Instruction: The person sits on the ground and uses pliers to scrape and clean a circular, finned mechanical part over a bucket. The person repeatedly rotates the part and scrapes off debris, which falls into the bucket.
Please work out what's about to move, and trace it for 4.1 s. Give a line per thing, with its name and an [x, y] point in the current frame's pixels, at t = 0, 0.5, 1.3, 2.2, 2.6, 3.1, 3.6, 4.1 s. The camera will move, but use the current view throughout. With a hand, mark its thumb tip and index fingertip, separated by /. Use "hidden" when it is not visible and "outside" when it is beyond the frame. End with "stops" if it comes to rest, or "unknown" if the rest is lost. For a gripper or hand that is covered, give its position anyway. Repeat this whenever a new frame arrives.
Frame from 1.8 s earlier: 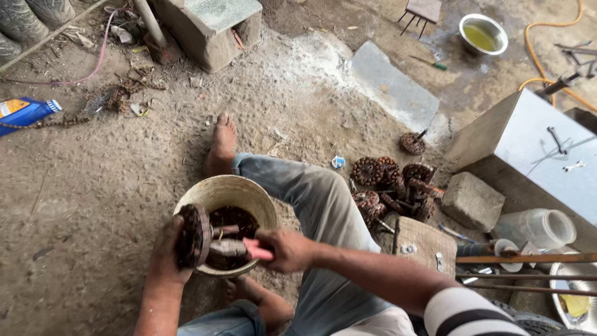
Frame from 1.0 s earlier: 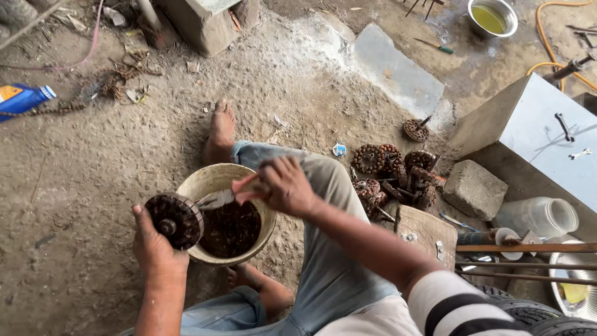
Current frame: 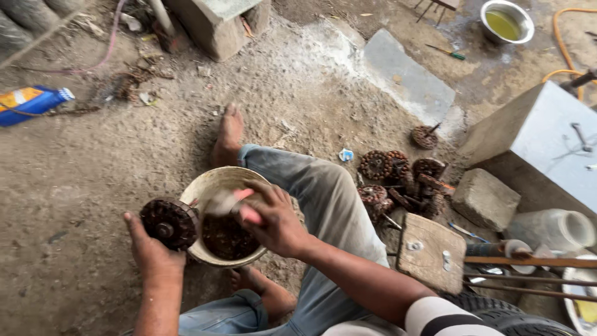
round finned motor stator: [170, 225] [164, 240] [184, 211] [192, 206] [167, 209] [120, 224] [142, 215] [157, 225]
red-handled pliers: [237, 203] [243, 209] [266, 201] [249, 210] [235, 224] [220, 234] [210, 253] [216, 263]
left hand: [123, 217]/[150, 202] [129, 219]/[152, 214] [164, 186]/[163, 205] [171, 179]/[172, 193] [131, 184]/[143, 193] [82, 209]/[108, 207] [86, 215]/[121, 200] [119, 208]/[137, 203]
right hand: [249, 225]/[242, 202] [244, 239]/[236, 221] [265, 218]/[249, 215] [246, 230]/[235, 228] [234, 248]/[226, 243] [229, 280]/[217, 253] [224, 293]/[206, 267] [235, 301]/[220, 289]

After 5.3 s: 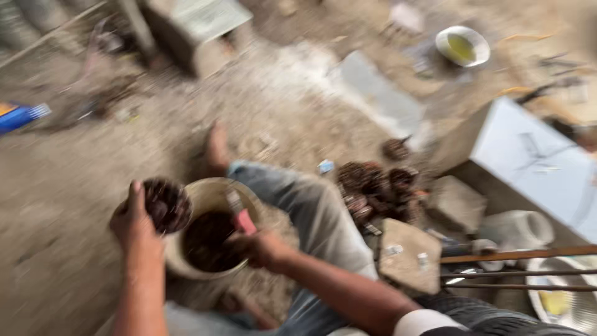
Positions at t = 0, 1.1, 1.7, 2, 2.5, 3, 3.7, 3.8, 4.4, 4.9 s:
round finned motor stator: [165, 205] [156, 207] [182, 228] [206, 239] [205, 249] [205, 239] [211, 254] [203, 246] [209, 231] [198, 232]
red-handled pliers: [241, 215] [241, 245] [224, 186] [199, 204] [185, 215] [189, 205] [226, 218] [232, 213] [236, 206] [210, 219]
left hand: [129, 194]/[139, 202] [105, 198]/[126, 198] [172, 203]/[170, 213] [199, 212]/[196, 217] [180, 208]/[196, 216] [171, 203]/[184, 207] [197, 218]/[203, 224] [187, 207]/[190, 224] [192, 202]/[203, 206] [171, 205]/[196, 208]
right hand: [231, 251]/[232, 251] [260, 290]/[229, 271] [243, 221]/[244, 206] [225, 222]/[216, 210] [218, 232]/[201, 216] [243, 225]/[235, 196] [238, 250]/[237, 232] [237, 254]/[231, 235] [222, 242]/[231, 216] [216, 254]/[217, 229]

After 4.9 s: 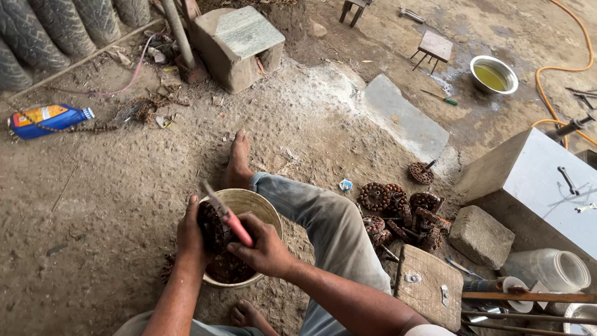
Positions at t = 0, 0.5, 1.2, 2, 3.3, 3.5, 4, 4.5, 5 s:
round finned motor stator: [214, 227] [189, 218] [174, 219] [179, 217] [185, 221] [200, 216] [194, 217] [199, 227] [201, 221]
red-handled pliers: [228, 216] [276, 223] [380, 208] [303, 193] [281, 228] [248, 242] [234, 248] [263, 248] [250, 228]
left hand: [190, 199]/[213, 204] [159, 199]/[180, 206] [139, 203]/[170, 204] [146, 199]/[172, 203] [152, 195]/[175, 197] [163, 193]/[182, 194] [162, 193]/[186, 201] [171, 187]/[190, 194] [178, 192]/[193, 212]
right hand: [232, 250]/[233, 226] [270, 273]/[244, 256] [359, 225]/[351, 169] [298, 192]/[323, 154] [274, 260]/[273, 247] [248, 277]/[244, 251] [243, 284]/[233, 251] [266, 265]/[259, 254] [265, 252]/[252, 239]

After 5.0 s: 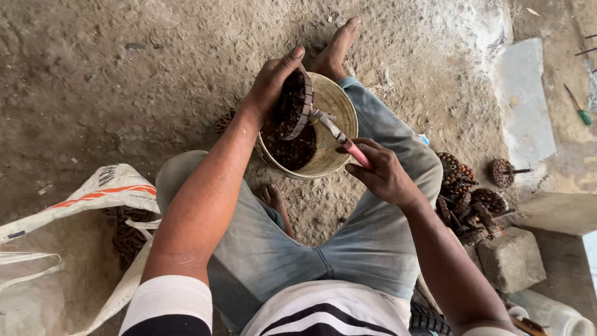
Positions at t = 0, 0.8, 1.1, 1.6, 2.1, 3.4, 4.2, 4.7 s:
round finned motor stator: [295, 103] [288, 130] [304, 127] [310, 102] [299, 91] [287, 87] [288, 102] [264, 73]
red-handled pliers: [342, 139] [327, 162] [341, 159] [342, 147] [349, 120] [325, 151] [315, 153] [297, 138]
left hand: [292, 58]/[291, 89] [313, 93]/[311, 102] [314, 86]/[311, 101] [307, 73]/[314, 84] [303, 64]/[292, 73] [266, 40]/[271, 63] [316, 45]/[313, 46] [239, 23]/[272, 52]
right hand: [344, 170]/[337, 150] [331, 181]/[329, 165] [340, 179]/[344, 164] [332, 165]/[335, 153] [357, 125]/[371, 126] [334, 185]/[319, 177] [327, 187]/[315, 184] [316, 171]/[299, 169]

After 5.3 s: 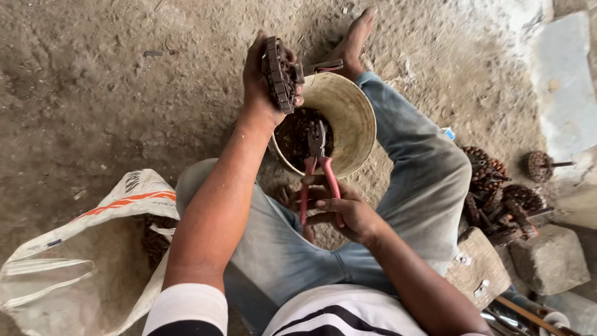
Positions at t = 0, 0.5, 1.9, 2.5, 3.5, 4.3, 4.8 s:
round finned motor stator: [279, 75] [291, 88] [312, 103] [287, 85] [290, 82] [287, 108] [284, 114]
red-handled pliers: [318, 161] [324, 178] [351, 140] [321, 153] [342, 171] [328, 186] [345, 174]
left hand: [256, 37]/[287, 61] [277, 46]/[295, 62] [312, 66]/[312, 86] [250, 47]/[272, 62] [256, 45]/[282, 59] [273, 62]/[282, 78] [284, 71]/[296, 90]
right hand: [320, 204]/[310, 180] [342, 208]/[315, 189] [358, 163]/[364, 157] [325, 186]/[322, 190] [339, 212]/[330, 193] [344, 225]/[320, 199] [347, 223]/[336, 188]

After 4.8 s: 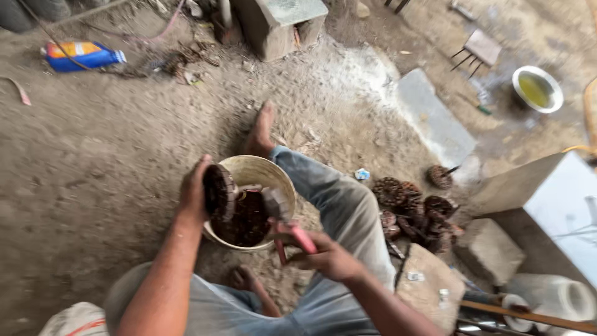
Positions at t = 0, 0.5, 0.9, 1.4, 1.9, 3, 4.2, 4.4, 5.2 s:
round finned motor stator: [219, 193] [231, 193] [224, 193] [228, 192] [233, 193] [218, 199] [234, 190] [228, 188] [221, 174]
red-handled pliers: [284, 224] [317, 201] [321, 213] [324, 177] [303, 208] [273, 212] [282, 214] [279, 210] [273, 182]
left hand: [208, 160]/[224, 171] [210, 159]/[224, 168] [208, 158]/[224, 166] [212, 158]/[229, 168] [214, 160]/[224, 168] [220, 162]/[232, 176] [231, 164]/[239, 172] [227, 166]/[231, 172] [187, 150]/[200, 157]
right hand: [301, 267]/[281, 239] [316, 253]/[296, 211] [319, 239]/[303, 205] [342, 209]/[329, 180] [307, 245]/[294, 218] [289, 236]/[280, 219] [292, 236]/[293, 210] [292, 229]/[292, 215] [283, 196]/[300, 188]

